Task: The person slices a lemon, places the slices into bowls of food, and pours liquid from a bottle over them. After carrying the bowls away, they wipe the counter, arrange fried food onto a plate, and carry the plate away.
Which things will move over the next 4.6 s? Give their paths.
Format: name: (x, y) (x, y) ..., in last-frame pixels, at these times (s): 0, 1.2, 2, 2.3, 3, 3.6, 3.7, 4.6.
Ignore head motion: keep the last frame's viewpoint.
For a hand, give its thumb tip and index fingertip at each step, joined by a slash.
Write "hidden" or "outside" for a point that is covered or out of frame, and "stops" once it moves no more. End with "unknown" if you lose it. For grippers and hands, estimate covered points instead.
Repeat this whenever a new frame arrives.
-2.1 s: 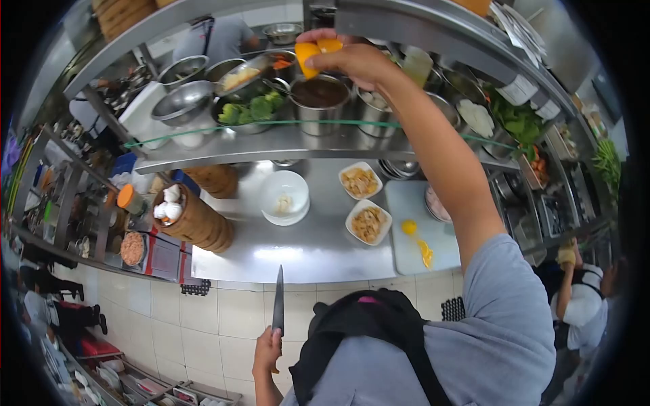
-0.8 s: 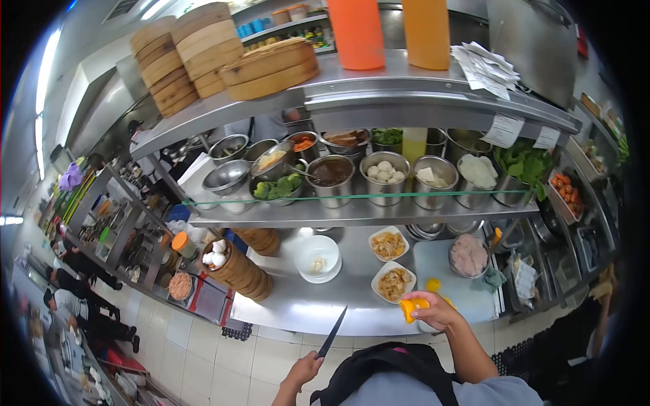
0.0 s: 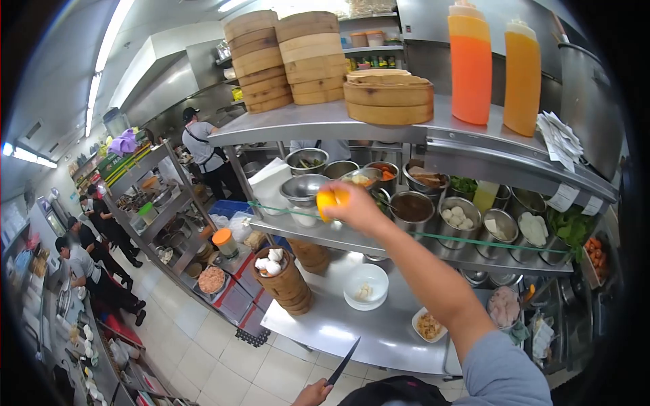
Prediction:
knife with orange handle: (339, 368) (403, 367) (435, 391) (436, 395) (443, 389) (437, 391) (437, 392) (441, 381)
left hand: (331, 384)/(325, 384) (392, 381)/(385, 381) outside outside (438, 405)/outside outside outside (438, 396)/(432, 397)
right hand: (325, 212)/(322, 191) (479, 348)/(483, 348) (484, 357)/(479, 354) (481, 359)/(481, 356) (476, 345)/(473, 344) (483, 342)/(483, 341) (496, 340)/(497, 339) (478, 342)/(474, 338)

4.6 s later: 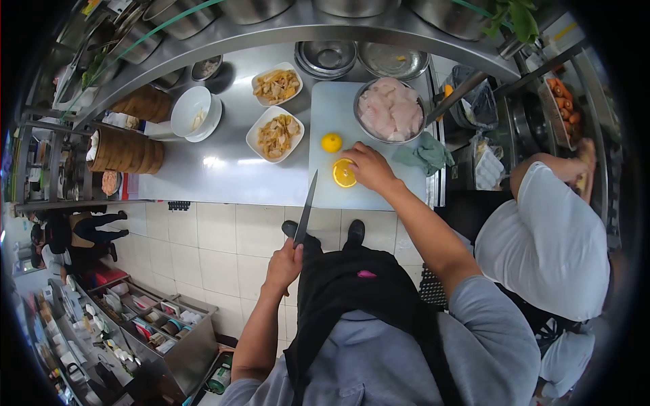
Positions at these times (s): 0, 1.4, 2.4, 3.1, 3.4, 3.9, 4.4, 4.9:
knife with orange handle: (303, 221) (314, 205) (305, 217) (276, 205) (268, 191) (293, 225) (329, 222) (277, 186)
orange half-slice: (343, 165) (348, 171) (344, 170) (278, 149) (265, 138) stops
orange half-slice: (344, 177) (343, 178) (343, 178) (279, 154) (266, 142) stops
small orange slice piece: hidden hidden hidden hidden (335, 181) (335, 181) (345, 178) (273, 128)
left hand: (300, 244)/(294, 244) (310, 227)/(303, 228) (302, 226)/(299, 232) (273, 212)/(278, 226) (264, 191)/(272, 204) (283, 236)/(283, 250) (324, 228)/(325, 240) (276, 180)/(282, 193)
right hand: (351, 163)/(343, 156) (349, 180)/(348, 158) (351, 173)/(350, 166) (284, 146)/(283, 144) (268, 132)/(268, 132) (344, 158)/(345, 150) (352, 179)/(351, 168) (282, 126)/(278, 120)

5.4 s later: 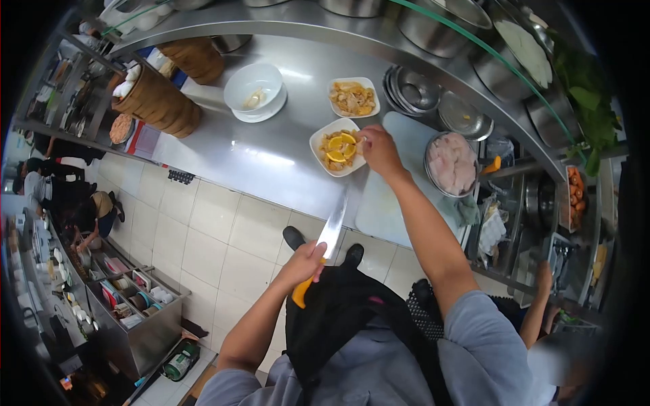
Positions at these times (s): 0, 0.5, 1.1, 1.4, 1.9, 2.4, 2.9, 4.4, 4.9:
knife with orange handle: (329, 235) (356, 225) (386, 229) (387, 231) (390, 228) (393, 224) (391, 213) (271, 206) (359, 186)
lemon half: (401, 190) (403, 198) (399, 213) (398, 213) (399, 212) (399, 213) (400, 212) hidden hidden
left hand: (325, 242)/(325, 254) (347, 247)/(340, 244) (369, 256)/(365, 248) (369, 261)/(366, 255) (371, 258)/(371, 253) (377, 249)/(376, 246) (374, 240)/(372, 234) (255, 220)/(258, 210) (334, 212)/(341, 190)
right hand: (365, 144)/(359, 135) (398, 204)/(405, 188) (399, 220)/(404, 206) (398, 220)/(403, 206) (398, 219)/(404, 203) (398, 218)/(404, 204) (399, 217)/(404, 203) (119, 63)/(125, 64) (383, 205)/(390, 197)

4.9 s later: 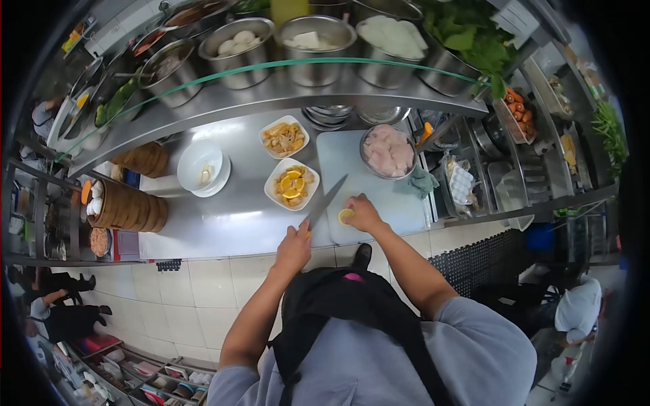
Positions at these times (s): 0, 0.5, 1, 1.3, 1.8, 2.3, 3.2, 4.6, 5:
knife with orange handle: (319, 209) (344, 196) stops
lemon slice: (346, 215) (415, 203) (479, 191) (493, 192) (502, 191) (505, 192) (508, 191) (507, 198) (507, 200)
left hand: (309, 239)/(306, 219) (410, 206)/(412, 197) (478, 197)/(483, 191) (490, 198)/(494, 192) (501, 197)/(503, 193) stops
right hand: (347, 214)/(349, 205) (414, 204)/(408, 199) (480, 195)/(472, 191) (493, 196)/(487, 189) (503, 196)/(499, 192) (507, 198)/(504, 195) (509, 197)/(507, 194) (509, 202)/(508, 201) (512, 204)/(511, 203)

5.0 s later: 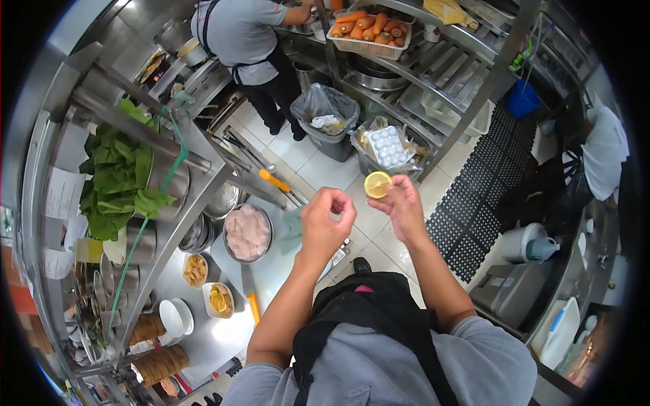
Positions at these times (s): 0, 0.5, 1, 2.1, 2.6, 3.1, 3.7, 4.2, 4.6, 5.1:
knife with orange handle: (250, 289) (242, 287) (269, 316) (258, 323) (248, 323) (260, 322) (258, 318) (273, 324) (226, 327) (204, 317)
lemon slice: (378, 185) (350, 226) (282, 254) (259, 292) (257, 294) (260, 292) (261, 290) (257, 290) (207, 292) (196, 269)
left hand: (355, 200)/(350, 198) (256, 297)/(244, 292) (281, 338)/(273, 327) (272, 338)/(270, 342) (262, 337)/(261, 339) (277, 337)/(275, 340) (270, 332)/(270, 334) (278, 331)/(289, 334) (230, 331)/(242, 335) (204, 314)/(215, 318)
right hand: (388, 183)/(389, 180) (349, 223)/(348, 222) (276, 252)/(276, 250) (264, 293)/(256, 287) (258, 293)/(246, 290) (265, 293)/(255, 284) (266, 292)/(256, 284) (258, 292)/(251, 288) (207, 292)/(201, 290) (193, 269)/(190, 265)

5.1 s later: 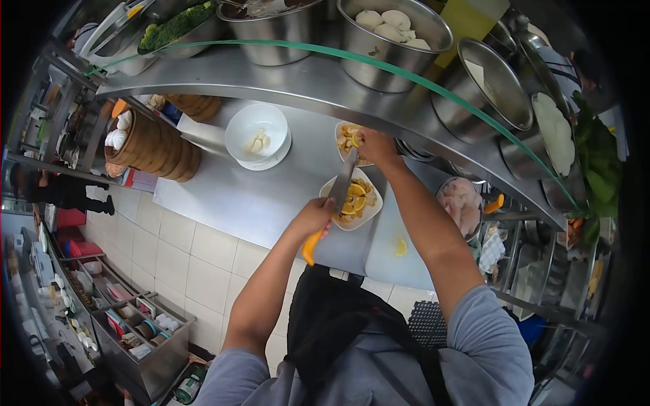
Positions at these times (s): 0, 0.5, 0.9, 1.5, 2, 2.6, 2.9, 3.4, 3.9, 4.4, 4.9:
knife with orange handle: (334, 201) (302, 225) (296, 232) (311, 227) (356, 272) (369, 270) (352, 212) (340, 225) (363, 262) (472, 289) (437, 269)
lemon half-slice: (400, 248) (400, 248) (400, 248) (400, 248) (400, 248) (396, 234) (376, 156) (366, 140) (366, 140) (366, 140) hidden
green cloth: (469, 251) (469, 251) (469, 251) (469, 251) (469, 251) (469, 251) (469, 251) (469, 251) (470, 248) (486, 304) (499, 287)
left hand: (333, 196)/(334, 212) (299, 233)/(298, 249) (292, 242)/(293, 257) (305, 240)/(304, 254) (345, 280)/(335, 292) (361, 281)/(353, 291) (349, 214)/(344, 228) (335, 234)/(332, 247) (360, 274)/(352, 279) (456, 301)/(455, 294) (419, 277)/(434, 267)
right hand: (362, 139)/(361, 131) (342, 145)/(344, 140) (357, 153)/(360, 153) (365, 153)/(365, 154) (406, 242)/(407, 232) (399, 239)/(400, 228) (382, 161)/(377, 149) (376, 143)/(372, 136) (472, 260)/(476, 246) (492, 307)/(496, 295) (496, 283)/(504, 278)

